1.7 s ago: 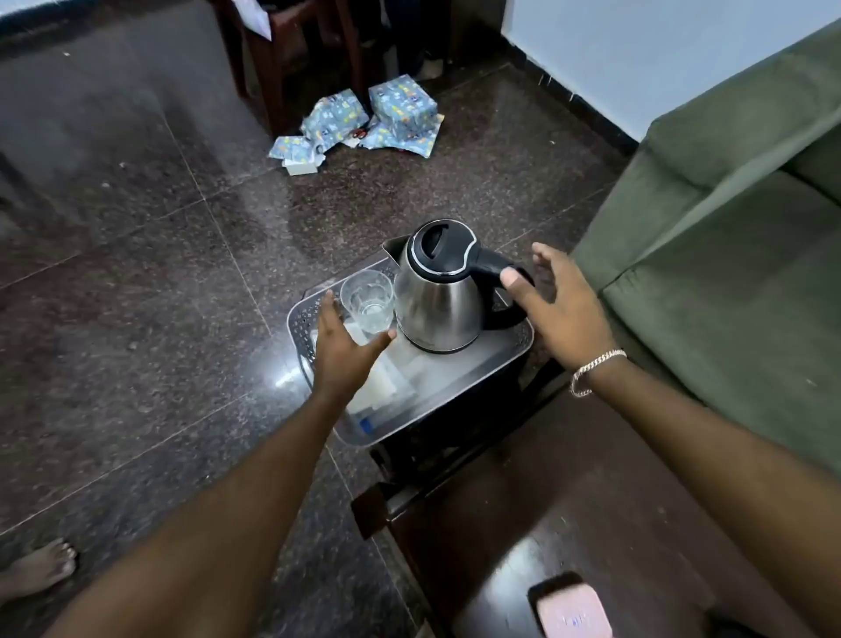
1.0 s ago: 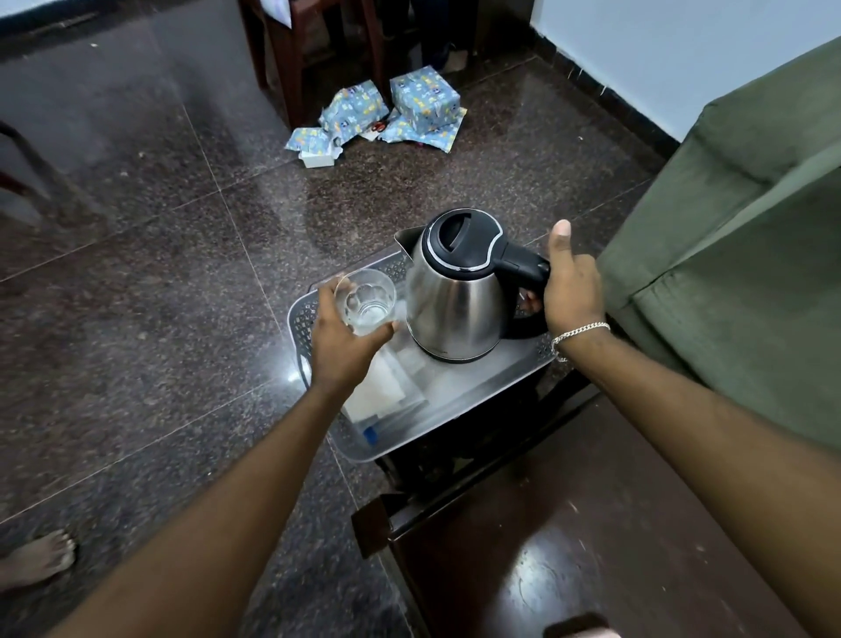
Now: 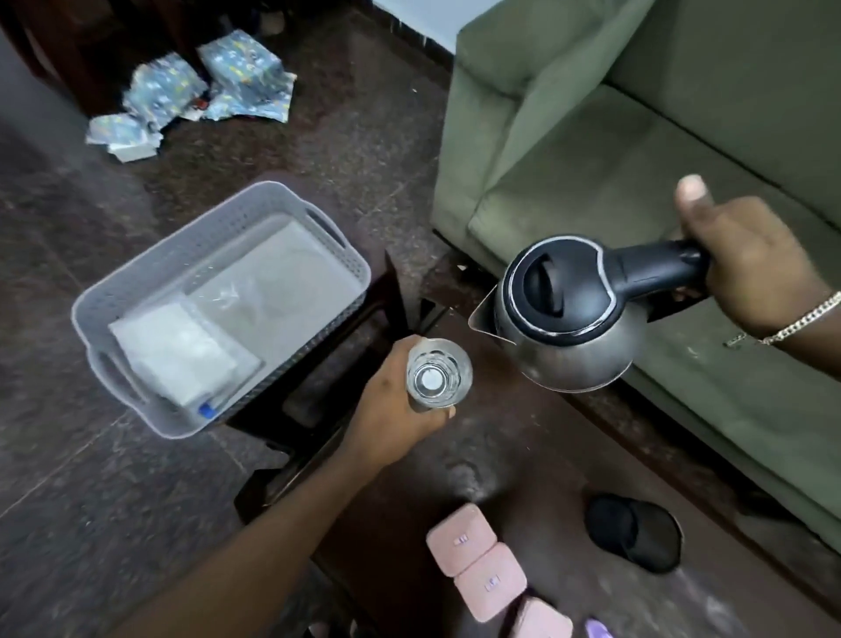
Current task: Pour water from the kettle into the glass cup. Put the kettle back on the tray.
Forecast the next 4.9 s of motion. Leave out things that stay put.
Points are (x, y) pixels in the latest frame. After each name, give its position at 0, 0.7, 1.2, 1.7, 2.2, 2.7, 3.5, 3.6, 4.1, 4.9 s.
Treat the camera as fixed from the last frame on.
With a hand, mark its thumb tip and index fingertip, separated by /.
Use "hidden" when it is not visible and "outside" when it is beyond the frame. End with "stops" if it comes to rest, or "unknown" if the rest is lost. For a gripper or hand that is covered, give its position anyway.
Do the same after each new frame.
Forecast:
steel electric kettle: (573, 313) (694, 405) (719, 426) (733, 432) (748, 431) (754, 427) (692, 411) (684, 393) (523, 277) (253, 228)
clear drinking glass: (438, 374) (544, 419) (555, 427) (557, 427) (558, 427) (557, 427) (550, 427) stops
left hand: (453, 417)/(434, 350) (550, 457)/(541, 397) (558, 464)/(555, 407) (559, 464)/(553, 406) (561, 466)/(555, 406) (561, 465)/(553, 405) (537, 468)/(509, 381) (524, 459)/(496, 372) (429, 365)/(393, 273) (229, 280)/(192, 196)
right hand: (688, 177)/(669, 280) (700, 327)/(728, 376) (698, 348)/(771, 397) (705, 354)/(783, 400) (721, 352)/(802, 400) (733, 352)/(799, 394) (725, 335)/(781, 386) (734, 316)/(783, 370) (614, 179)/(615, 245) (314, 150)/(319, 198)

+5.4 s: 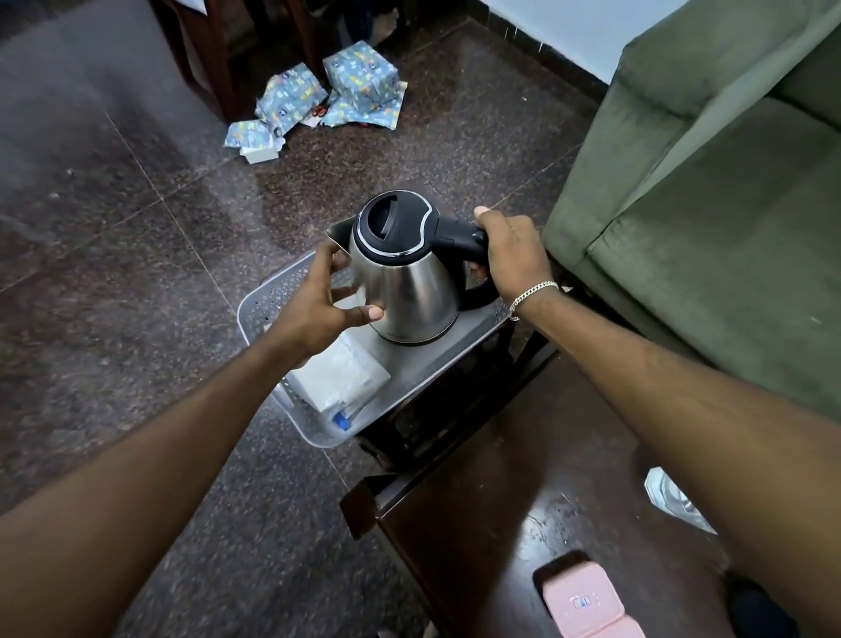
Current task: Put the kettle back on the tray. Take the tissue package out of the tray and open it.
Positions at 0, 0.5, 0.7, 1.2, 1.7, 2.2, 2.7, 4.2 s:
clear zip bag with blue seal: (339, 379) (339, 379) (349, 370) (339, 348) (500, 356) (711, 441) outside outside
left hand: (385, 314)/(358, 237) (330, 360)/(299, 292) (333, 366)/(297, 324) (346, 322)/(340, 317) (488, 293)/(479, 341) (662, 408)/(668, 400) outside outside
right hand: (479, 209)/(476, 247) (486, 244)/(500, 248) (425, 307)/(440, 299) (341, 393)/(360, 332) (490, 369)/(488, 344) (745, 429)/(713, 436) outside outside

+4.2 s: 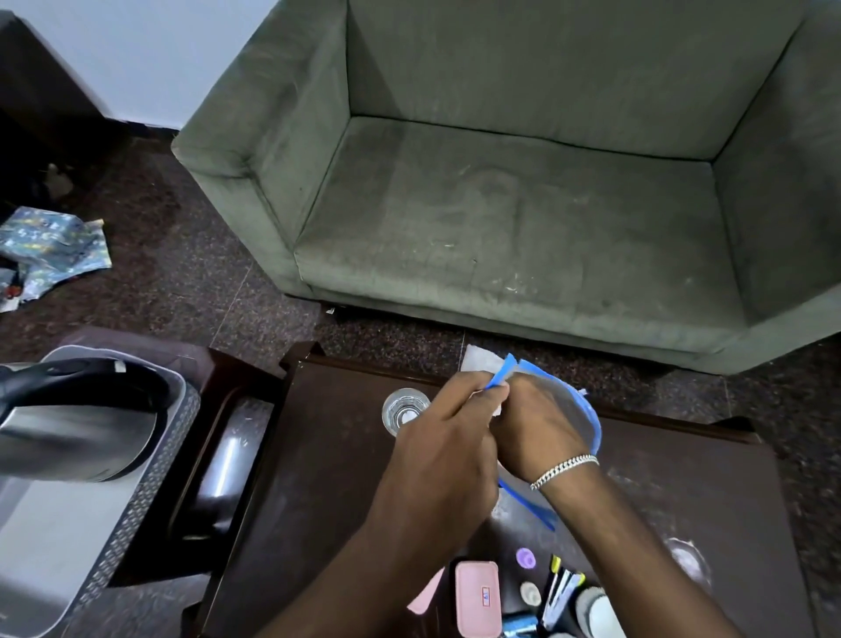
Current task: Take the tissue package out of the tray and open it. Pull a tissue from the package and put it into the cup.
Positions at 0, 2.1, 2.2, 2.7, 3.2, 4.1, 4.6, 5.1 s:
clear zip bag with blue seal: (536, 428) (501, 403) (506, 399) (501, 393) (507, 401) (477, 420) (454, 407) (434, 410)
white tissue: hidden hidden hidden hidden hidden (481, 330) (557, 351) (540, 441)
left hand: (476, 433)/(504, 392) (464, 390)/(486, 370) (453, 381)/(476, 359) (478, 386)/(488, 370) (463, 398)/(479, 378) (423, 379)/(439, 354) (396, 386)/(418, 361) (374, 394)/(396, 374)
right hand: (487, 405)/(489, 422) (469, 378)/(467, 383) (462, 385)/(472, 390) (488, 386)/(486, 401) (483, 389)/(479, 405) (520, 351)/(540, 285) (600, 373)/(592, 346) (587, 446)/(565, 430)

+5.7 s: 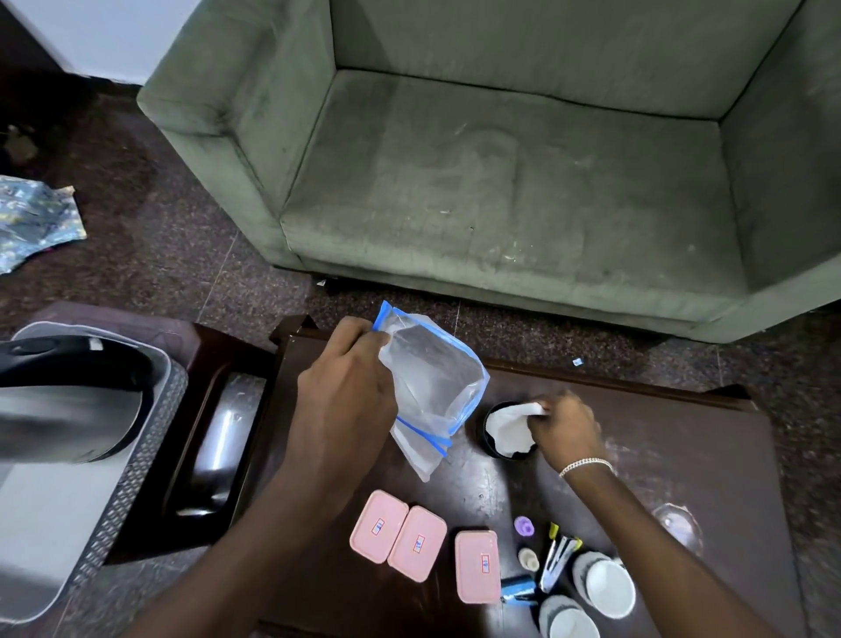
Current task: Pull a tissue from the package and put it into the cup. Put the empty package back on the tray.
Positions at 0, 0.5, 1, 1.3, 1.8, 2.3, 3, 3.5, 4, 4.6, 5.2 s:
clear zip bag with blue seal: (430, 387) (418, 380) (369, 369) (363, 365) (424, 337) (405, 330) (434, 349) (438, 337) (421, 366) (265, 388) outside
left hand: (367, 368)/(386, 347) (362, 366)/(370, 343) (323, 315)/(308, 299) (326, 372)/(325, 348) (363, 379)/(364, 316) (362, 392)/(330, 267) (383, 398)/(362, 280) (380, 371)/(376, 318) (357, 343)/(357, 332) (186, 385)/(169, 396) outside
right hand: (538, 420)/(524, 412) (517, 382)/(537, 348) (411, 368)/(419, 371) (409, 340)/(427, 353) (488, 252)/(511, 209) (464, 329)/(458, 271) (491, 362)/(493, 253) (500, 349)/(493, 297) (487, 341)/(486, 344) (342, 359)/(315, 370) (50, 544)/(43, 536)

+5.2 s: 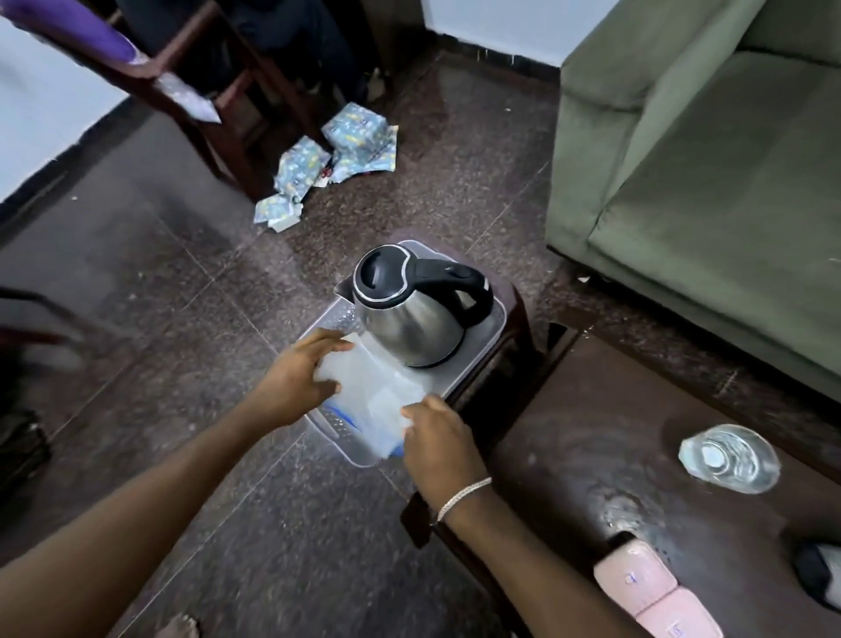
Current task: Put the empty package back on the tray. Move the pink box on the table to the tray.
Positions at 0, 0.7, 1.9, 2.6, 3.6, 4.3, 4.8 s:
clear zip bag with blue seal: (372, 395) (366, 387) (363, 418) stops
small pink box: (635, 576) (635, 576) (635, 576) (641, 589) (354, 392) stops
small pink box: outside outside outside outside (413, 401) (376, 418) (386, 419)
left hand: (331, 390)/(347, 350) (362, 414)/(354, 377) (647, 571)/(626, 513) (630, 626)/(668, 554) (339, 428)/(377, 364) (332, 425)/(379, 372) (329, 416)/(370, 357)
right hand: (412, 430)/(403, 419) (378, 429)/(378, 427) outside outside (393, 441)/(434, 369) (368, 437)/(401, 398) (439, 448)/(469, 405)

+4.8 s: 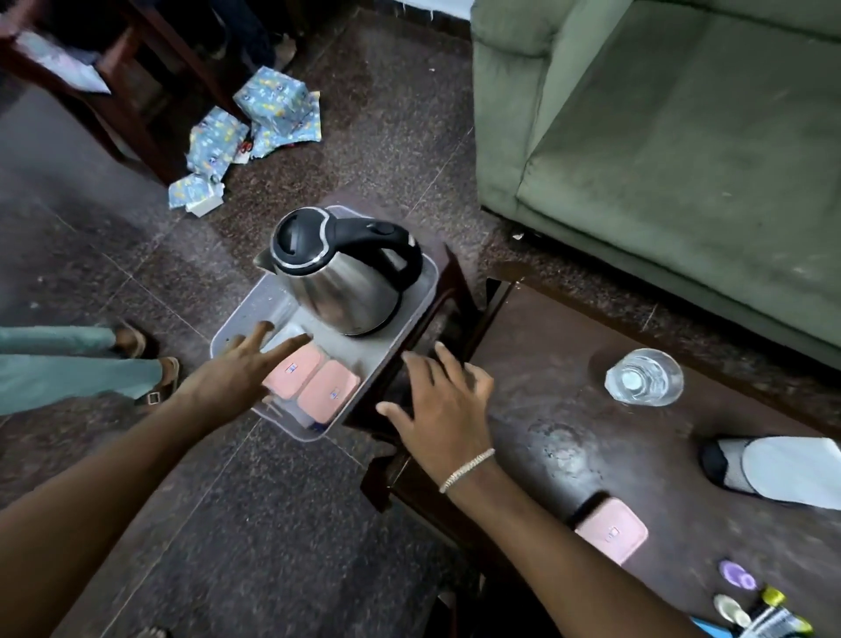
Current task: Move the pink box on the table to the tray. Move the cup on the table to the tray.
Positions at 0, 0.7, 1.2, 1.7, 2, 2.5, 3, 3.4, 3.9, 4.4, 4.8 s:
small white mug: outside outside outside outside outside (669, 510) (377, 362) (351, 344) stops
small white mug: outside outside outside outside outside (582, 476) (265, 333) (266, 307) (283, 308) (287, 300) (285, 300)
left hand: (270, 394)/(306, 329) (634, 501)/(641, 448) outside outside outside (547, 466)/(544, 465) (248, 349)/(244, 351) (256, 323)/(253, 322) (277, 326)/(277, 325) (286, 313)/(287, 317) (270, 294)/(277, 330)
right hand: (382, 406)/(408, 361) (740, 598)/(767, 574) outside outside outside (690, 498)/(682, 486) (389, 341)/(393, 339) (364, 324)/(371, 326) (377, 334)/(376, 331) (368, 336)/(374, 339) (364, 335)/(379, 333)

